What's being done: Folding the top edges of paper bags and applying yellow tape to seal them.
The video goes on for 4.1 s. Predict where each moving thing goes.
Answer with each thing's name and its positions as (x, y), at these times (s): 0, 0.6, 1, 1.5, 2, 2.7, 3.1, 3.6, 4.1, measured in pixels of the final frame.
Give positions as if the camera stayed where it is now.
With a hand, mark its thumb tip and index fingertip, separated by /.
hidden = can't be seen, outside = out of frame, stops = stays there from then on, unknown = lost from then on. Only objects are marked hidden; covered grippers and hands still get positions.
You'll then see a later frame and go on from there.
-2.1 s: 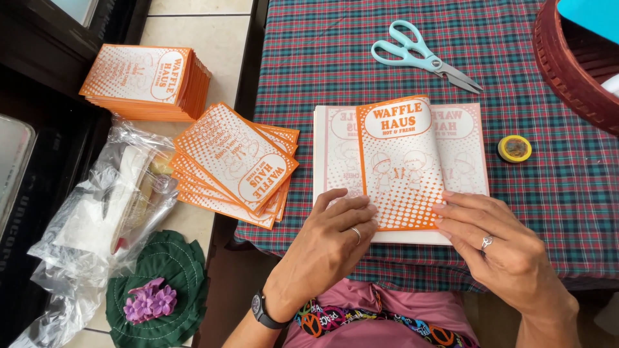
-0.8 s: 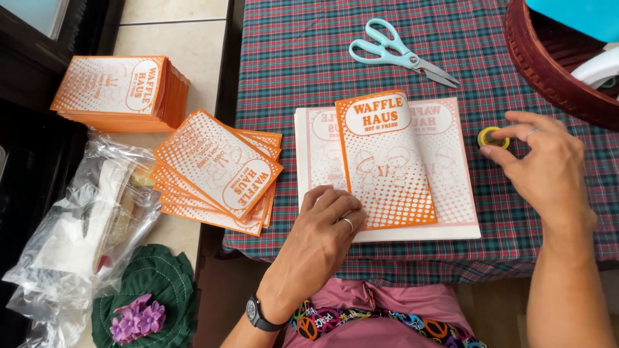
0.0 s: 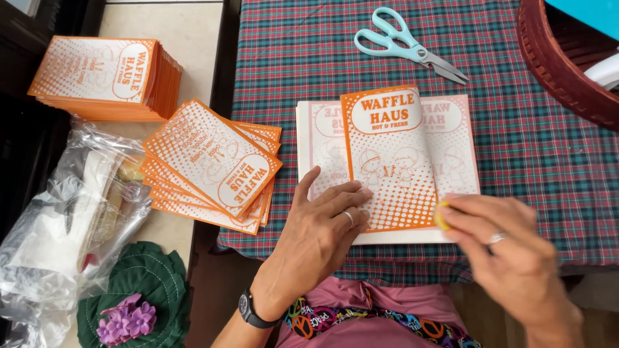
small round yellow cap: (446, 215) (498, 206) (437, 223) (439, 105) (423, 220) (485, 224) (501, 207) (544, 189) (537, 189)
folded orange Waffle Haus paper bag: (390, 160) (391, 162) (397, 165) (398, 170) (398, 171) (395, 174) (394, 175) (316, 213) (225, 158)
left hand: (367, 221)/(361, 225) (364, 221)/(370, 221) (361, 230)/(391, 225) (363, 231)/(393, 228) (361, 234)/(393, 225) (367, 237)/(397, 230) (368, 257)/(397, 236) (271, 284)/(275, 261) (159, 142)/(124, 117)
right hand: (448, 231)/(439, 217) (480, 210)/(490, 199) (426, 239)/(432, 217) (423, 122)/(433, 100) (414, 238)/(417, 218) (468, 231)/(473, 215) (487, 210)/(494, 197) (531, 186)/(546, 176) (516, 188)/(550, 182)

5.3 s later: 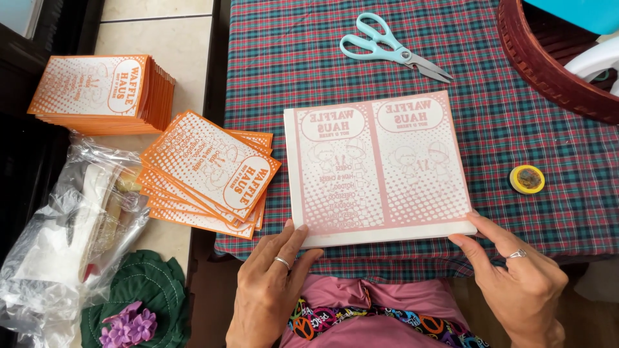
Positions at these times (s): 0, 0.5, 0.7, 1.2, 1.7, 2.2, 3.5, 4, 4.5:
left hand: (318, 252)/(306, 229) (318, 250)/(305, 234) (325, 252)/(298, 228) (383, 244)/(382, 224) (381, 238)/(374, 228) stops
right hand: (456, 235)/(477, 218) (455, 237)/(479, 217) (468, 221)/(495, 190) (363, 128)/(368, 83) (362, 126)/(366, 94) (414, 246)/(411, 228) (412, 244)/(410, 235) (412, 242)/(408, 232) (411, 232)/(410, 224)

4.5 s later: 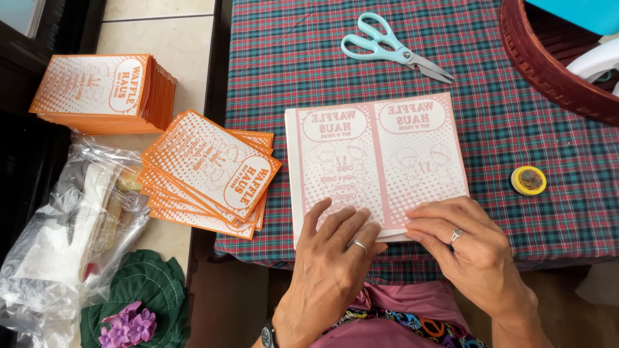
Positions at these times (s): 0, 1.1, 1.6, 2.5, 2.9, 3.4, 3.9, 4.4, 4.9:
left hand: (383, 238)/(377, 227) (309, 251)/(296, 229) (300, 250)/(295, 245) (308, 249)/(301, 241) (311, 248)/(301, 240) (306, 234)/(302, 239) (309, 229)/(301, 235) stops
right hand: (410, 229)/(409, 222) (387, 237)/(387, 228) (387, 237)/(385, 229) (387, 236)/(385, 230) (385, 231)/(386, 229) (389, 228)/(391, 226) (389, 226)/(393, 224) (389, 224)/(394, 222) (389, 222)/(393, 218)

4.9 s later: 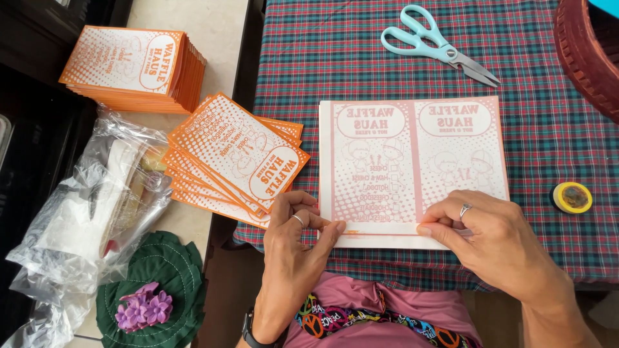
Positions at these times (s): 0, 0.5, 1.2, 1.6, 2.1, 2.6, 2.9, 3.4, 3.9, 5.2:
small round yellow cap: (573, 197) (573, 197) (573, 197) (573, 197) (573, 197) (573, 197) (573, 197) (573, 197) (573, 197) (563, 206)
left hand: (339, 222)/(329, 233) (336, 222)/(314, 217) (360, 247)/(359, 231) (360, 262)/(382, 234) (361, 258)/(406, 230) (361, 250)/(431, 234) (371, 253)/(434, 231) (377, 251)/(442, 228) (380, 252)/(442, 226) (373, 251)/(442, 225)
right hand: (423, 228)/(428, 224) (424, 228)/(427, 225) (420, 228)/(424, 224) (421, 228)/(424, 224) (446, 232)/(459, 234) (442, 231)/(448, 226) (441, 228)/(456, 227) (465, 230)/(471, 227) (474, 231)/(480, 226) (535, 214)/(555, 210)

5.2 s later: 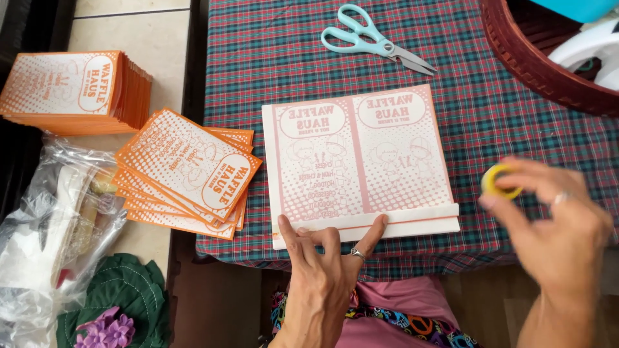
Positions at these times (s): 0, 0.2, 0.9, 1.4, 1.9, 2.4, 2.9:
small round yellow cap: (502, 182) (405, 227) (449, 218) (462, 216) (408, 224) (353, 235) (455, 218)
left hand: (329, 247)/(388, 214) (335, 247)/(387, 215) (338, 249)/(385, 215) (336, 252)/(384, 216) (323, 265)/(335, 227) (336, 257)/(329, 228) (344, 248)/(319, 231)
right hand: (479, 192)/(495, 186) (400, 245)/(400, 230) (430, 237)/(437, 222) (446, 233)/(454, 217) (397, 245)/(398, 231) (345, 251)/(346, 238) (438, 232)/(447, 218)

